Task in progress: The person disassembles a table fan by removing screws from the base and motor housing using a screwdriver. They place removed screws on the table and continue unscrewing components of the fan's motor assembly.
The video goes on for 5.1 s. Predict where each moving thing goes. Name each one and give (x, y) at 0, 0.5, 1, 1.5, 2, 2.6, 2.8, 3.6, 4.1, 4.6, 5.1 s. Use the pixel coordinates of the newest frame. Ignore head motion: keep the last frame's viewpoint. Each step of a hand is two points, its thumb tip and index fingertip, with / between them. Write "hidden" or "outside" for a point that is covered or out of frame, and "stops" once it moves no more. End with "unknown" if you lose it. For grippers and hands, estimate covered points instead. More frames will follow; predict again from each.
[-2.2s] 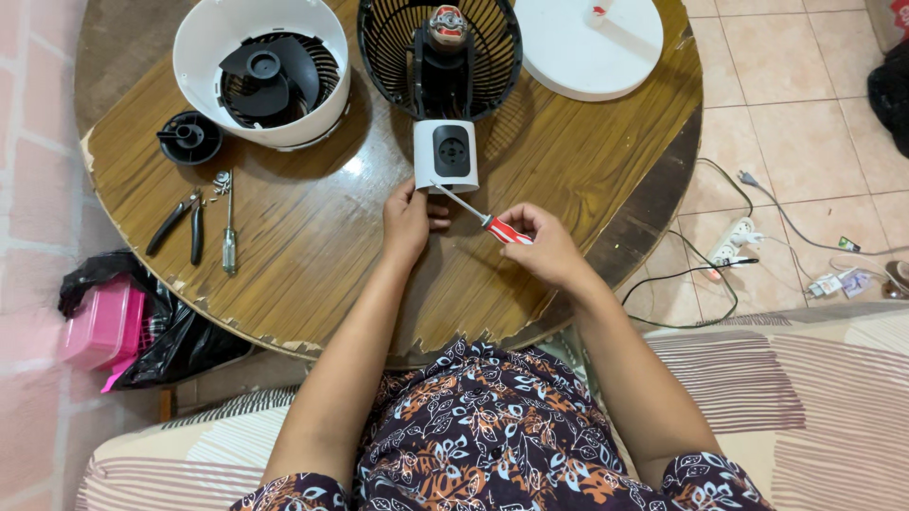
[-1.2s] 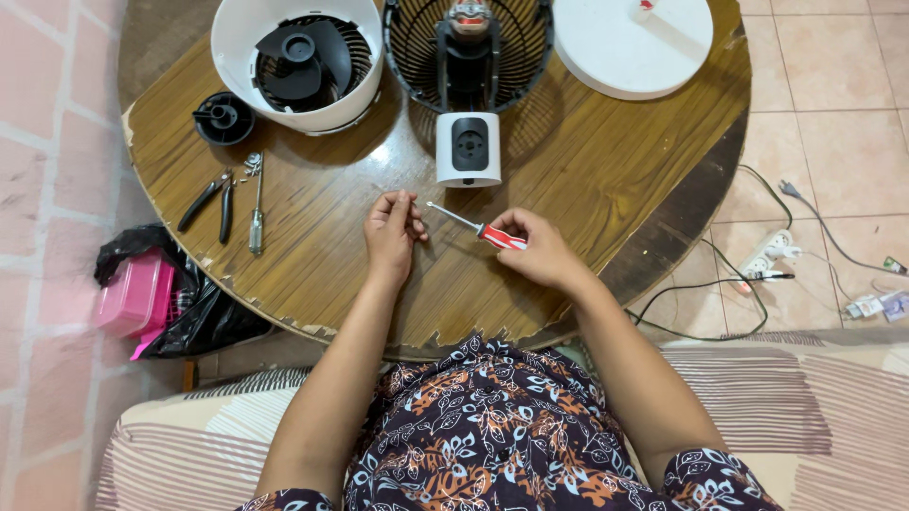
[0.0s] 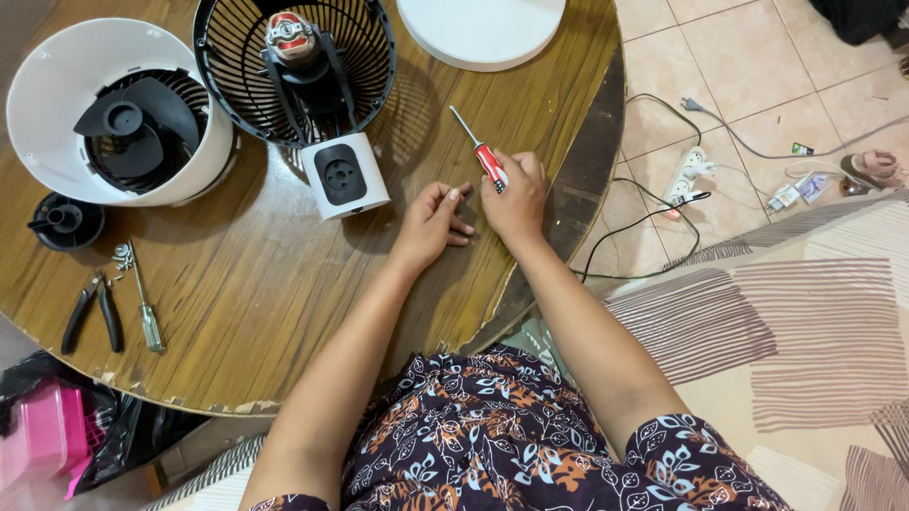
red and white screwdriver: (483, 152) (480, 150) (461, 158) stops
small silver screw: hidden hidden (333, 278) (190, 316) (90, 300) hidden hidden hidden hidden hidden hidden
left hand: (454, 192)/(459, 199) (443, 207)/(448, 212) (333, 282)/(330, 280) (170, 338)/(168, 331) (65, 316)/(63, 311) (73, 311)/(64, 304) (123, 307)/(120, 301) (319, 251)/(307, 240) (340, 251)/(325, 217) (328, 250)/(322, 231) (325, 250)/(307, 225)
right hand: (486, 179)/(496, 154) (475, 181)/(481, 165) (339, 269)/(335, 254) (205, 306)/(187, 283) (111, 287)/(96, 266) (172, 298)/(156, 285) (209, 306)/(191, 294) (360, 235)/(363, 217) (346, 241)/(339, 209) (351, 242)/(339, 228) (364, 223)/(367, 214)

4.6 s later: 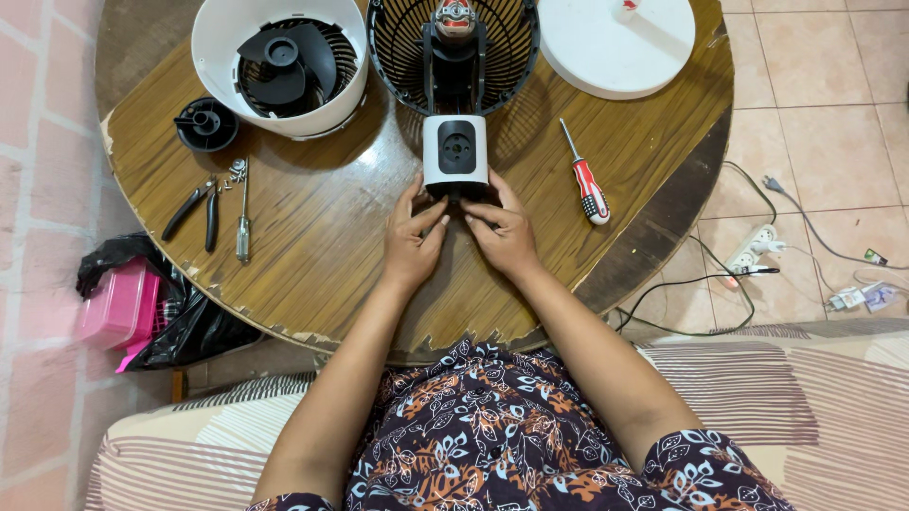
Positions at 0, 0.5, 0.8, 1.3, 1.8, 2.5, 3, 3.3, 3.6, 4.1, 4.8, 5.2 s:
red and white screwdriver: (582, 170) (582, 170) (582, 170) (582, 170) (582, 170) (582, 170) (582, 170) (582, 170) (582, 170) (582, 170) (569, 163) (492, 206)
small round motor on black plate: (456, 192) (458, 195) (459, 196) (448, 209) (428, 218) (419, 242) (424, 247) (417, 232) (409, 231) (414, 228) (414, 223) (375, 211)
left hand: (444, 220)/(446, 200) (447, 218)/(440, 189) (451, 221)/(451, 194) (435, 219)/(432, 208) (440, 237)/(416, 215) (389, 215)/(410, 226) (409, 209)/(406, 236) (420, 226)/(408, 207) (413, 225)/(394, 198) (412, 220)/(394, 198) (413, 215)/(393, 194) (378, 209)/(351, 187)
right hand: (469, 218)/(464, 202) (485, 204)/(489, 197) (474, 208)/(485, 203) (459, 230)/(477, 222) (445, 250)/(449, 244) (439, 259)/(436, 225) (437, 264)/(438, 234) (437, 256)/(440, 231) (442, 248)/(439, 230) (506, 214)/(509, 201) (568, 188)/(588, 164) (495, 225)/(500, 208)

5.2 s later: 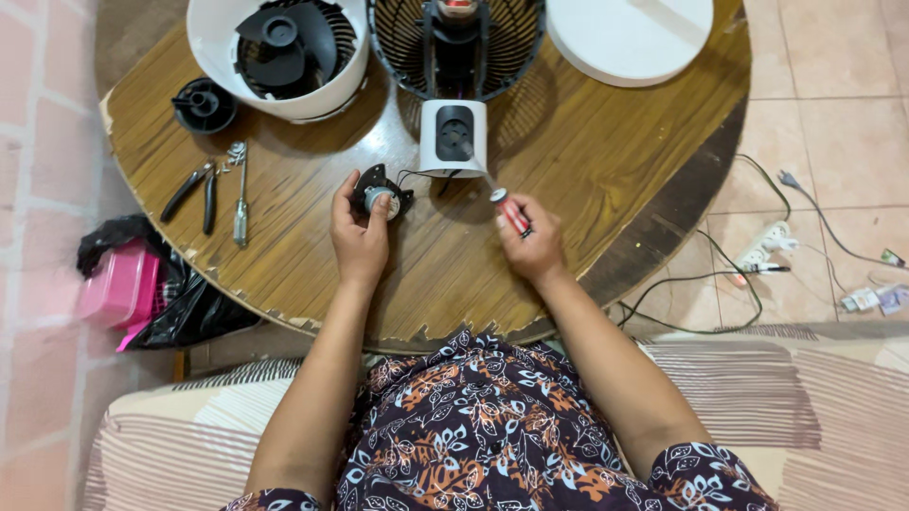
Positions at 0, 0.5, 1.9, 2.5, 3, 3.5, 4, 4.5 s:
red and white screwdriver: (498, 196) (424, 223) (433, 222) (439, 228) (433, 230) stops
small round motor on black plate: (381, 197) (365, 205) (370, 200) (374, 208) (371, 212) stops
left hand: (384, 196)/(358, 172) (384, 213)/(354, 183) (384, 217)/(366, 181) (385, 223)/(369, 184) stops
right hand: (501, 215)/(507, 198) (444, 243)/(439, 217) (452, 239)/(449, 214) (463, 235)/(446, 227) (460, 252)/(441, 222) (462, 241)/(440, 237) (452, 252)/(448, 217) (465, 254)/(448, 225)

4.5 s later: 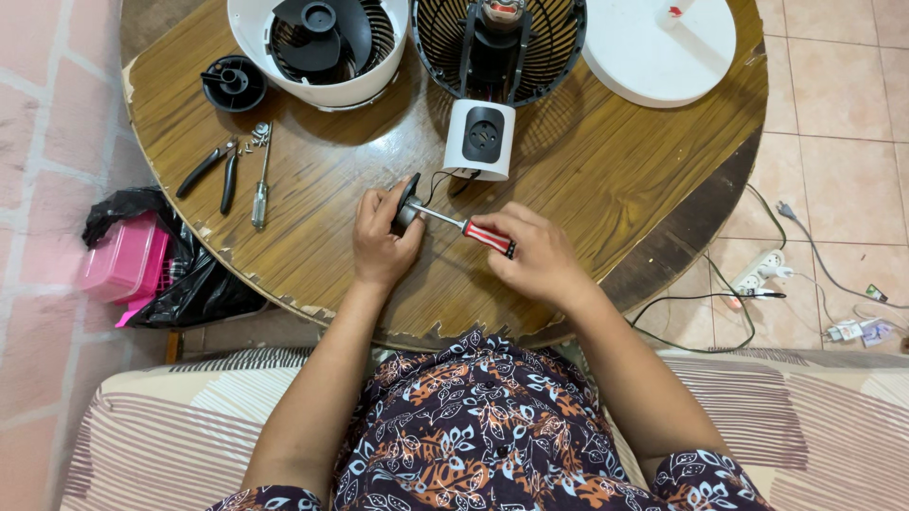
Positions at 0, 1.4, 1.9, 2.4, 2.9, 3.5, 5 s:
right hand: (497, 253)/(482, 223) (495, 248)/(481, 220) (489, 240)/(476, 223) (492, 230)/(477, 220) (487, 248)/(482, 210) (489, 249)/(478, 216) (485, 241)/(477, 215)

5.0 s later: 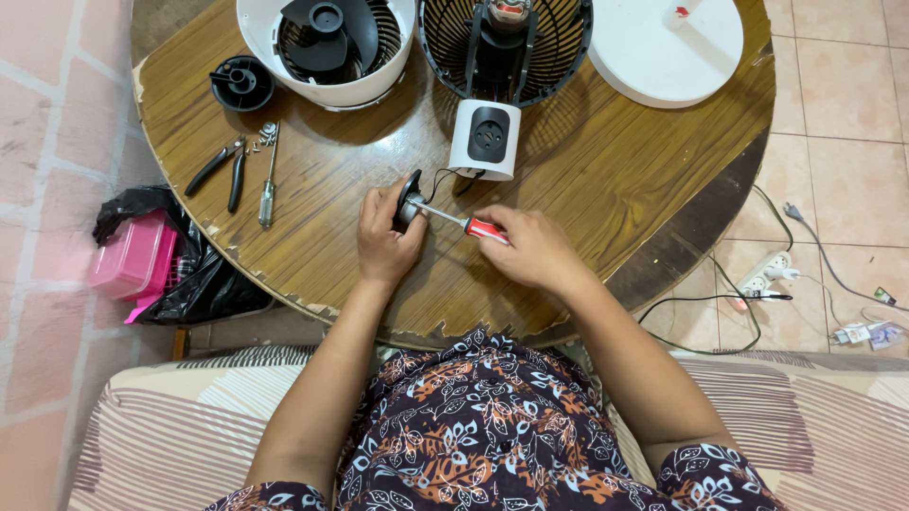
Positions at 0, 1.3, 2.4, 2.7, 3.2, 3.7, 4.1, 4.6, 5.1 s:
red and white screwdriver: (470, 226) (468, 223) (480, 218) (483, 219) (483, 220) (472, 226) (446, 232) (389, 213) (318, 184)
small silver screw: hidden hidden hidden hidden hidden (415, 204) (380, 219) (258, 190) hidden
left hand: (419, 212)/(410, 175) (420, 209)/(409, 174) (423, 204)/(392, 169) (424, 204)/(384, 166) (421, 203)/(393, 172) (388, 211)/(391, 205) (373, 216)/(376, 225) (253, 194)/(259, 196) (245, 168)/(236, 145)
right hand: (486, 240)/(478, 214) (486, 241)/(480, 213) (495, 241)/(491, 213) (491, 245)/(489, 216) (491, 246)/(487, 218) (484, 246)/(480, 220) (463, 251)/(454, 226) (396, 237)/(395, 217) (317, 206)/(319, 189)

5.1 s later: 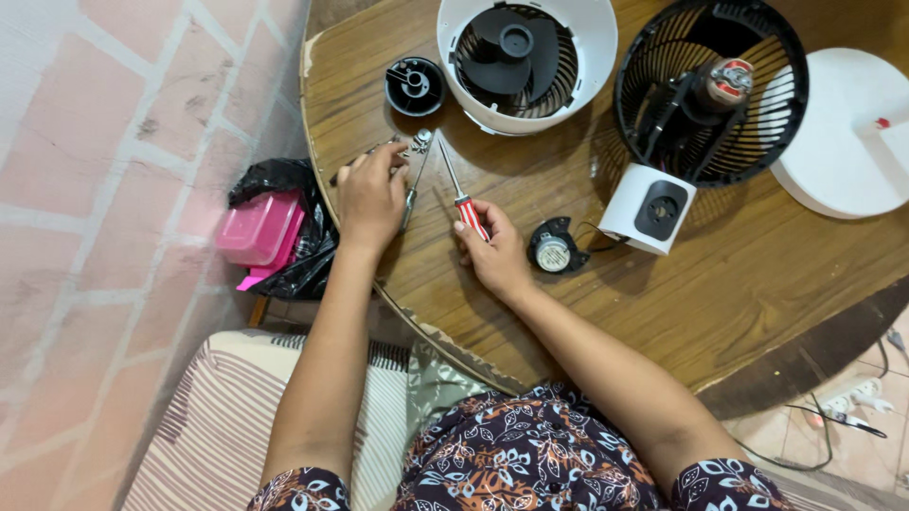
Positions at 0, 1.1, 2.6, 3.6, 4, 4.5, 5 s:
left hand: (404, 172)/(404, 149) (412, 151)/(412, 120) (393, 152)/(387, 149) (388, 157)/(385, 151) (400, 166)/(398, 162) (393, 163)/(390, 158) (387, 178)/(383, 172)

